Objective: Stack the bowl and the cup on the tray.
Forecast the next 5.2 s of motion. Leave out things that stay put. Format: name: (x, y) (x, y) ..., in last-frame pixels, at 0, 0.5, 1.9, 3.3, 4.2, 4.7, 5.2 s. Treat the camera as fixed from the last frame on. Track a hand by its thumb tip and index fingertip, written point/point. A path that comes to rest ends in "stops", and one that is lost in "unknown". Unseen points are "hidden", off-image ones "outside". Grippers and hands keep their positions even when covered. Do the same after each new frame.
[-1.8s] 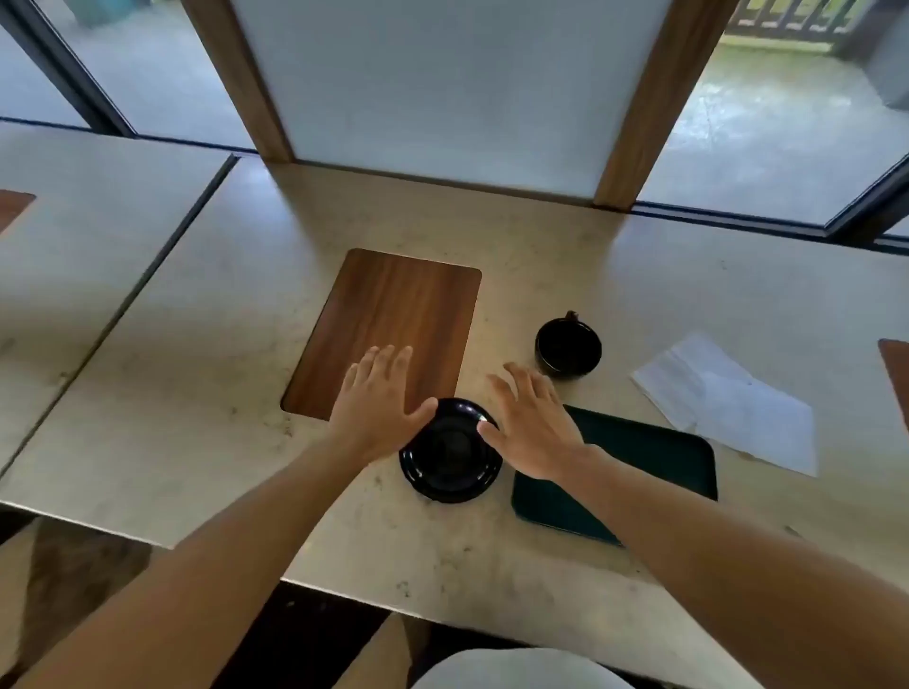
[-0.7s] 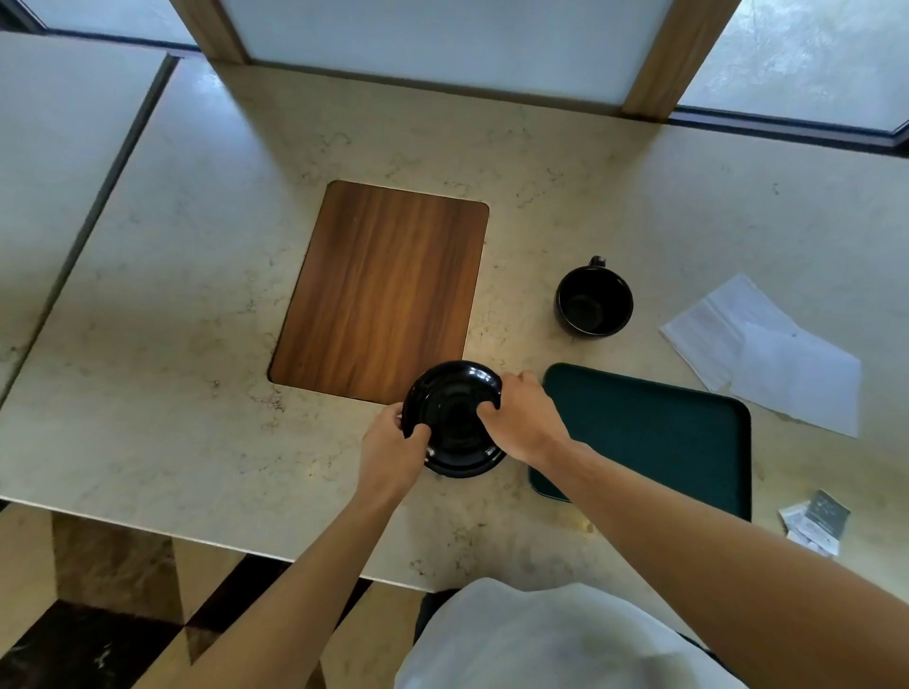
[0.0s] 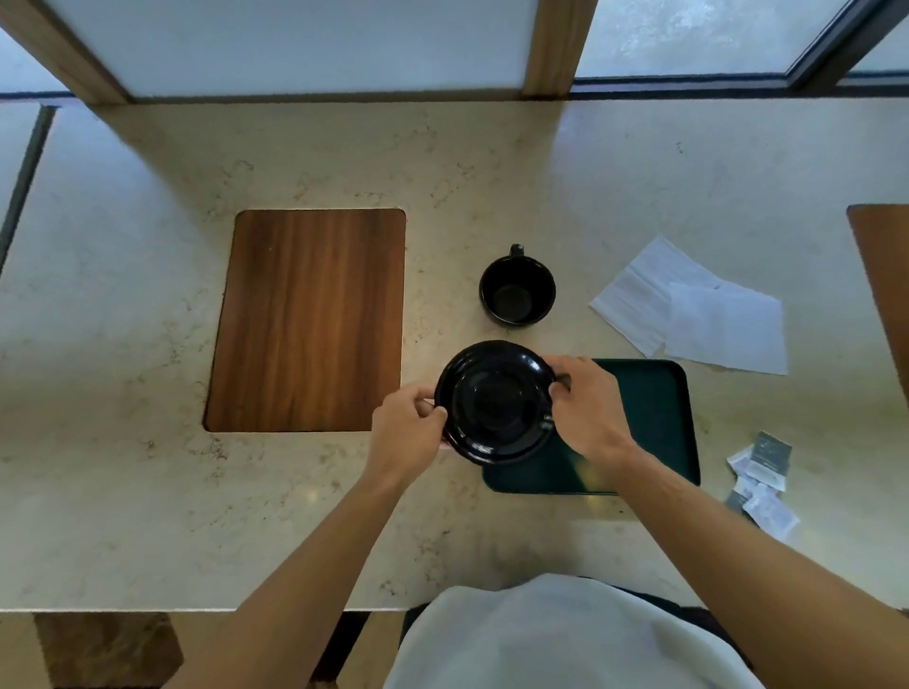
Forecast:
black saucer: (496, 402) (532, 411) (530, 405) (537, 422) stops
black cup: (517, 290) (517, 290) (517, 290) (518, 292) (541, 365) (547, 401) (542, 403)
left hand: (437, 409)/(447, 397) (472, 417)/(480, 404) (476, 408)/(481, 398) (492, 290)/(500, 273) (499, 360)/(504, 351) (516, 393)/(500, 352) (511, 412)/(498, 378)
right hand: (564, 387)/(527, 372) (594, 399)/(565, 375) (586, 391)/(566, 369) (554, 296)/(537, 290) (583, 352)/(559, 341) (575, 365)/(553, 350) (558, 366)/(538, 361)

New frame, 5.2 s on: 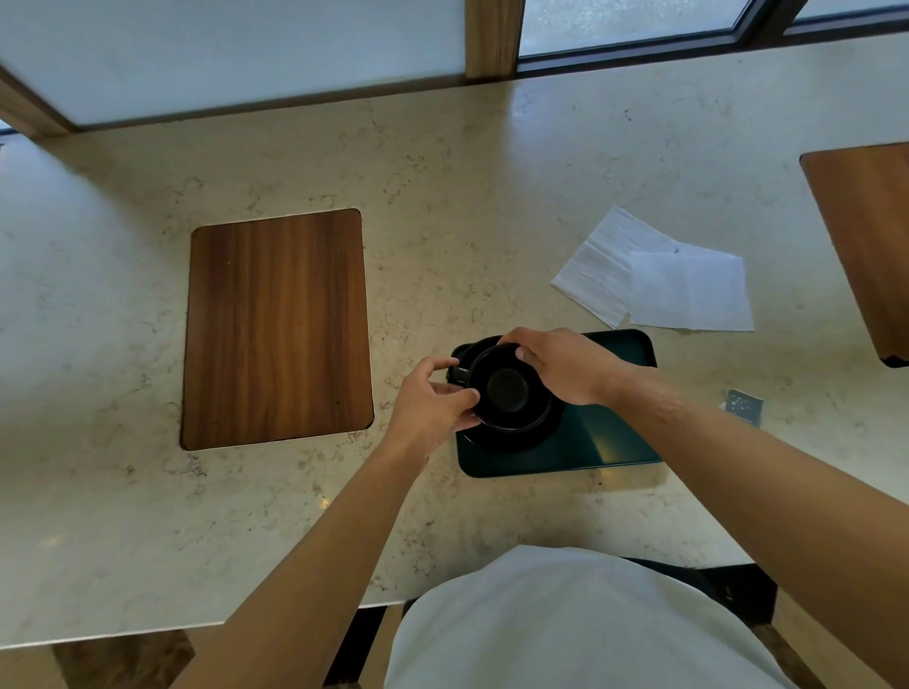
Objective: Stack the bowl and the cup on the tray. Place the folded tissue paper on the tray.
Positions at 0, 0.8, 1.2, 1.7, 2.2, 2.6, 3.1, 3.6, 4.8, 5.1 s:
white tissue paper: (690, 291) (690, 291) (690, 291) (690, 291) (690, 291) (690, 291) (690, 291) (697, 293) (714, 286) (699, 297)
left hand: (477, 397)/(462, 365) (477, 391)/(458, 369) (475, 383)/(459, 368) (474, 384)/(457, 375) (538, 308)/(523, 299) (657, 287)/(655, 284) (685, 253)/(700, 252) (688, 264)/(693, 265) (694, 256)/(693, 253) (659, 275)/(656, 265)
right hand: (519, 347)/(501, 344) (533, 328)/(534, 350) (575, 347)/(558, 373) (566, 348)/(555, 379) (621, 338)/(610, 329) (710, 316)/(707, 314) (701, 302)/(702, 312) (690, 309)/(691, 320) (738, 302)/(740, 299) (734, 303)/(735, 293)

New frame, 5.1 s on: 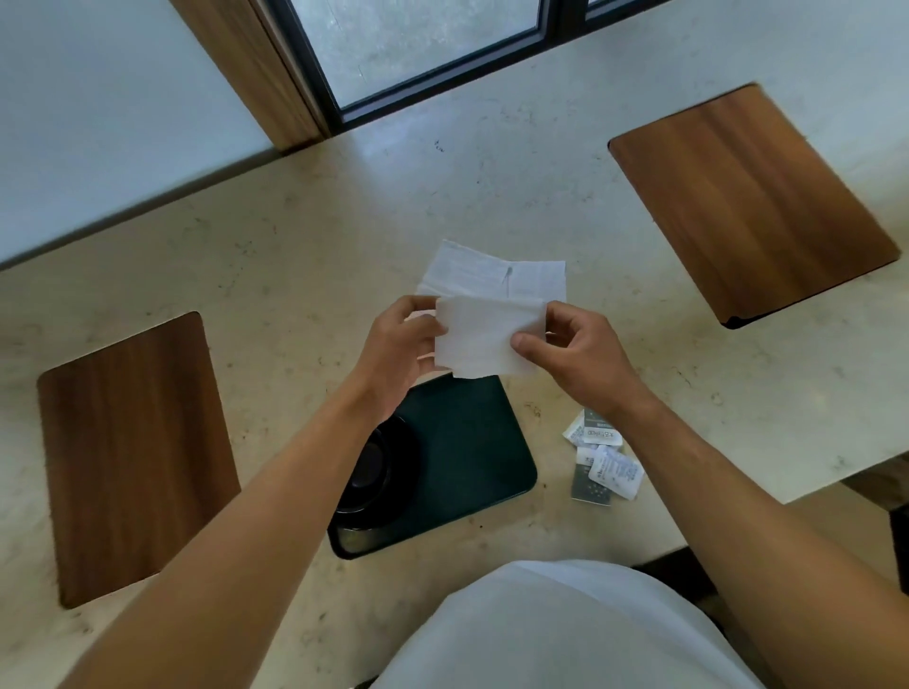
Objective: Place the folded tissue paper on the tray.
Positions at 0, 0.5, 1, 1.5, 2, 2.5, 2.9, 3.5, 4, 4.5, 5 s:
white tissue paper: (490, 335) (469, 365) (463, 377) (470, 375) (467, 390) (467, 398) (466, 407) (458, 411) stops
left hand: (443, 327)/(448, 313) (441, 347)/(440, 339) (435, 362)/(429, 348) (438, 374)/(426, 355) (435, 370)/(437, 368) (431, 376)/(429, 381) (433, 387)/(427, 373) (427, 389)/(428, 384) (421, 388)/(418, 373) (423, 389)/(424, 369) (424, 355)/(421, 344)
right hand: (514, 338)/(513, 327) (502, 353)/(502, 339) (493, 351)/(495, 337) (508, 335)/(499, 327) (484, 352)/(480, 361) (490, 354)/(484, 372) (484, 380)/(481, 378) (480, 373)/(487, 378) (484, 382)/(497, 373) (484, 381)/(502, 373) (497, 342)/(505, 344)

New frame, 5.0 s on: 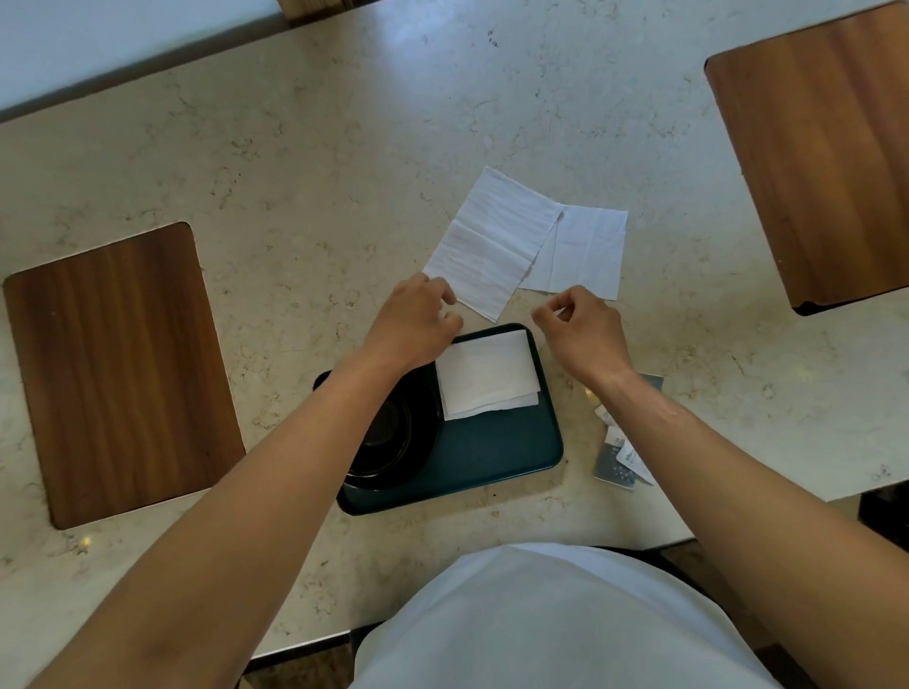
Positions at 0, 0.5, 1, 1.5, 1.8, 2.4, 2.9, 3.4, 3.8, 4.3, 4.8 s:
white tissue paper: (491, 243) (494, 235) (495, 235) (485, 235) (478, 254) (403, 357) (385, 399) (405, 397) (444, 432) (455, 372) (485, 362)
left hand: (452, 309)/(448, 295) (471, 212)/(444, 192) (474, 229)/(463, 203) (473, 238)/(452, 217) (460, 253)/(466, 244) (360, 348)/(397, 319) (331, 375)/(360, 357) (325, 345)/(335, 324) (402, 394)/(415, 389) (428, 347)/(429, 343) (455, 350)/(457, 339)
right hand: (538, 304)/(545, 306) (529, 207)/(539, 187) (520, 201)/(525, 197) (505, 188)/(510, 186) (501, 235)/(504, 219) (494, 323)/(487, 274) (464, 331)/(459, 319) (469, 347)/(461, 352) (476, 349)/(468, 363) (480, 351)/(479, 340) (509, 343)/(510, 338)

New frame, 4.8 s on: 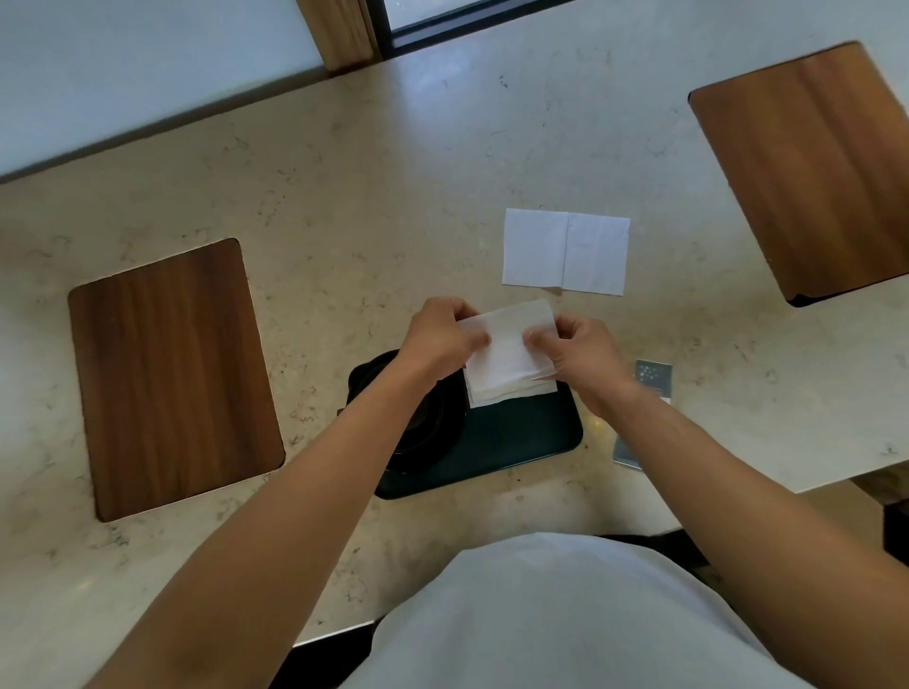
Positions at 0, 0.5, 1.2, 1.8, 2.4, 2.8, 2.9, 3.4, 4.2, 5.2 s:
white tissue paper: (508, 345) (510, 366) (509, 366) (509, 369) (511, 368) (504, 379) stops
white tissue paper: (565, 251) (565, 251) (565, 251) (565, 251) (565, 251) (565, 251) (565, 251) (565, 251) (562, 246) (496, 350)
left hand: (480, 337)/(481, 328) (477, 345)/(483, 342) (468, 340)/(476, 343) (478, 341)/(464, 336) (479, 347)/(463, 317) (481, 323)/(476, 300) (486, 306)/(488, 286) (556, 250)/(566, 233) (541, 227)/(561, 237) (469, 321)/(481, 324)
right hand: (528, 331)/(529, 326) (536, 342)/(538, 347) (536, 340)/(539, 347) (540, 338)/(559, 340) (540, 340)/(562, 332) (558, 306)/(570, 313) (570, 296)/(576, 300) (589, 262)/(631, 255) (573, 264)/(580, 254) (554, 348)/(556, 319)

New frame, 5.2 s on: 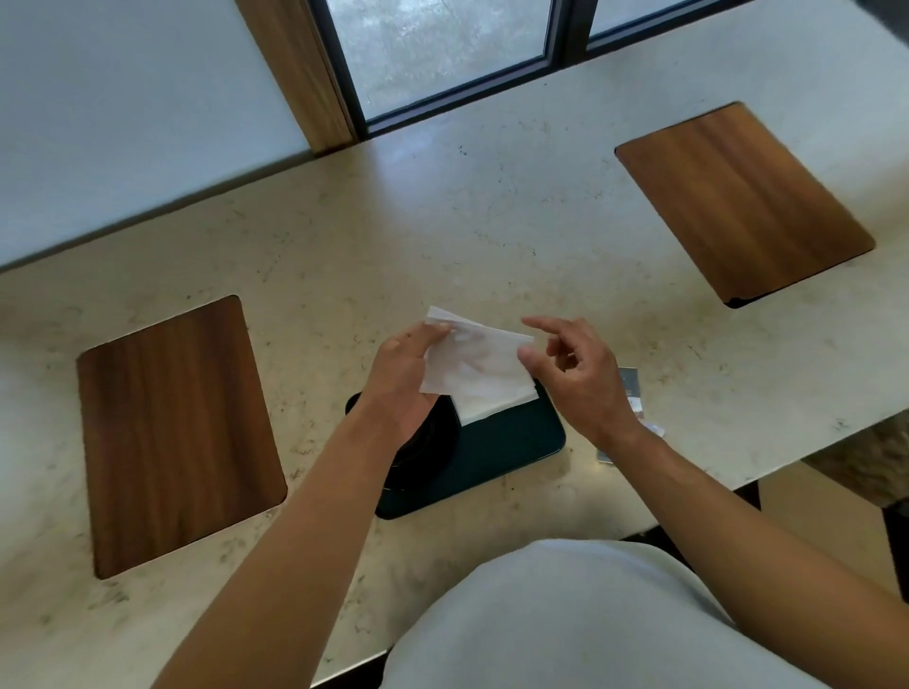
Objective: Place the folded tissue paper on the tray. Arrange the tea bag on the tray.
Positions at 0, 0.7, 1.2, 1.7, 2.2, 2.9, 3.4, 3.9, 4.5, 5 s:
white tissue paper: (476, 355) (487, 374) (503, 381) (490, 364) (489, 368) (490, 374) (489, 374) (489, 373) (505, 379) (505, 379)
left hand: (449, 331)/(461, 335) (450, 369)/(425, 316) (488, 375)/(480, 376) (471, 347)/(464, 353) (459, 353)/(460, 351) (465, 356)/(454, 365) (456, 352)/(441, 361) (448, 354)/(437, 350) (517, 373)/(514, 355) (620, 442)/(610, 426)
right hand: (524, 344)/(524, 323) (514, 355)/(516, 355) (524, 347)/(517, 351) (517, 347)/(514, 343) (521, 355)/(523, 358) (522, 362)/(525, 364) (519, 361)/(528, 359) (523, 362)/(533, 361) (574, 392)/(578, 381) (638, 447)/(651, 417)

